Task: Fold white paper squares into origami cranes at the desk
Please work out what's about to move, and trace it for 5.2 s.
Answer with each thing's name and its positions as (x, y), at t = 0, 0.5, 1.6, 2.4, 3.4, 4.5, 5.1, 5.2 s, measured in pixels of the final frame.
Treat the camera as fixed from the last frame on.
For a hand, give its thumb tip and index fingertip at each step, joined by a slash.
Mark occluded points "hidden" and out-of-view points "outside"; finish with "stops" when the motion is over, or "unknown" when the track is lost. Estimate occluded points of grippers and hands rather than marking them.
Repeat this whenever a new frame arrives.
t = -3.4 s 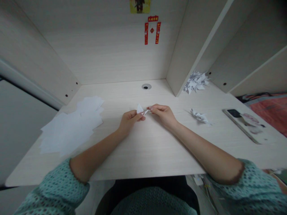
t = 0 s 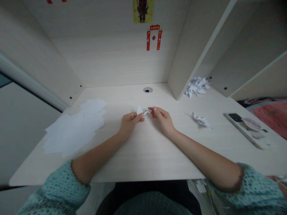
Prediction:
white origami crane: (141, 112) (142, 112) (145, 114) (145, 116) (147, 114) (149, 111) stops
left hand: (144, 114)/(144, 119) (143, 115)/(144, 120) (140, 111)/(142, 111) (142, 113)/(142, 113) stops
right hand: (153, 108)/(148, 110) (145, 119)/(144, 119) (145, 119)/(146, 118) (143, 120)/(148, 125) (145, 117)/(147, 121) (148, 114)/(149, 120) stops

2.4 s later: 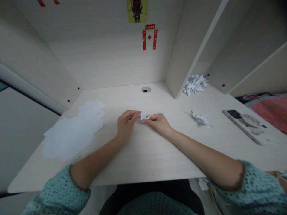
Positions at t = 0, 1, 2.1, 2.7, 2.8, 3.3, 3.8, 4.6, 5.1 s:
white origami crane: (143, 116) (145, 114) (147, 112) (147, 111) (147, 111) (148, 110) (145, 112) (144, 116) (145, 115)
left hand: (140, 114)/(140, 114) (140, 114)/(140, 114) (140, 115)/(141, 116) (140, 114)/(141, 115) (140, 115)/(141, 115) (142, 115)/(142, 116) (141, 116)/(142, 117) (139, 115)/(140, 120) (144, 117)/(143, 117)
right hand: (142, 121)/(147, 126) (144, 118)/(145, 122) (146, 114)/(148, 120) (147, 114)/(148, 120) (147, 114)/(148, 120) (147, 113)/(150, 120) (144, 117)/(146, 121) (148, 114)/(145, 113) (150, 113)/(146, 114)

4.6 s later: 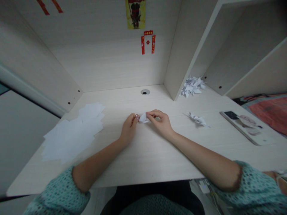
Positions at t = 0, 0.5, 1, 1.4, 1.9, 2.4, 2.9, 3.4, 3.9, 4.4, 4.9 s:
left hand: (139, 117)/(139, 122) (143, 119)/(142, 118) (142, 118)/(140, 119) (142, 119)/(141, 118) (146, 121)/(146, 121) (144, 121)/(146, 120) (144, 120)/(144, 126) (144, 120)/(143, 127) (141, 118)/(143, 126) (140, 117)/(142, 124) (139, 117)/(141, 124)
right hand: (147, 116)/(145, 115) (149, 115)/(146, 116) (147, 115)/(145, 117) (146, 117)/(144, 117) (146, 119)/(145, 120) (147, 116)/(145, 115) (146, 117)/(150, 122) (147, 117)/(148, 124) (147, 114)/(150, 124) (149, 114)/(151, 124) (150, 113)/(152, 123)

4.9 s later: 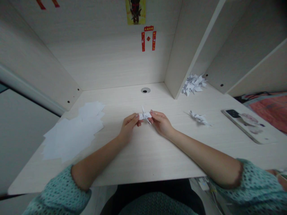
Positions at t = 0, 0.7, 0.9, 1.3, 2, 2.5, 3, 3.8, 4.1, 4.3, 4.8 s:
left hand: (139, 115)/(142, 122) (139, 115)/(141, 122) (138, 115)/(141, 122) (141, 116)/(141, 125) (141, 115)/(141, 122) (139, 114)/(140, 120) (138, 112)/(140, 121) (142, 121)/(147, 119) stops
right hand: (151, 111)/(153, 122) (151, 111)/(153, 122) (151, 111)/(152, 122) (149, 113)/(152, 122) (148, 115)/(149, 123) (148, 115)/(149, 123) (152, 113)/(148, 103) (150, 116)/(145, 112) (149, 115)/(146, 114) (149, 115)/(148, 117) (150, 117)/(150, 122)

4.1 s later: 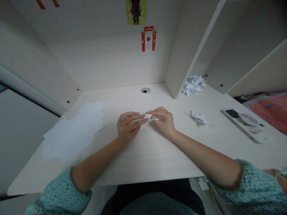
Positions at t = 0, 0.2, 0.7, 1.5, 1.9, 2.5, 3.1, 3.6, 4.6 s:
white origami crane: (147, 119) (147, 119) (147, 119) (147, 119) (147, 119) (149, 113) stops
left hand: (141, 122)/(148, 121) (142, 122)/(149, 121) (141, 122)/(148, 121) (142, 122)/(148, 123) (141, 122)/(148, 123) (138, 115)/(142, 121) (146, 118)/(141, 127) (148, 121)/(141, 127) (141, 115)/(142, 118)
right hand: (149, 115)/(146, 114) (149, 115)/(148, 118) (150, 117)/(150, 122) (147, 119)/(144, 120) (146, 119)/(143, 119) (152, 112)/(148, 110) (151, 115)/(146, 112) (151, 115)/(146, 112) (150, 115)/(146, 114)

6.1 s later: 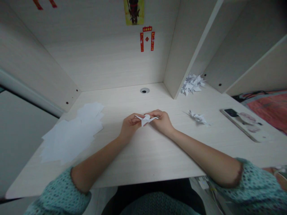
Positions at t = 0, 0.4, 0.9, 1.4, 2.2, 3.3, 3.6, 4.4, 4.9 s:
white origami crane: (146, 119) (144, 118) (144, 118) (174, 117) (207, 131) (209, 125) stops
left hand: (146, 123)/(144, 119) (145, 121)/(143, 117) (143, 121)/(142, 117) (148, 120)/(144, 113) (148, 119)/(147, 118) (149, 120)/(148, 119) (148, 120)/(148, 119) (133, 111)/(136, 110) (103, 133)/(93, 121)
right hand: (148, 117)/(144, 116) (147, 118)/(146, 120) (149, 114)/(149, 114) (183, 116)/(182, 115) (220, 132)/(220, 130) (218, 122)/(218, 118) (238, 119)/(233, 117) (142, 119)/(139, 117) (139, 124)/(136, 119)

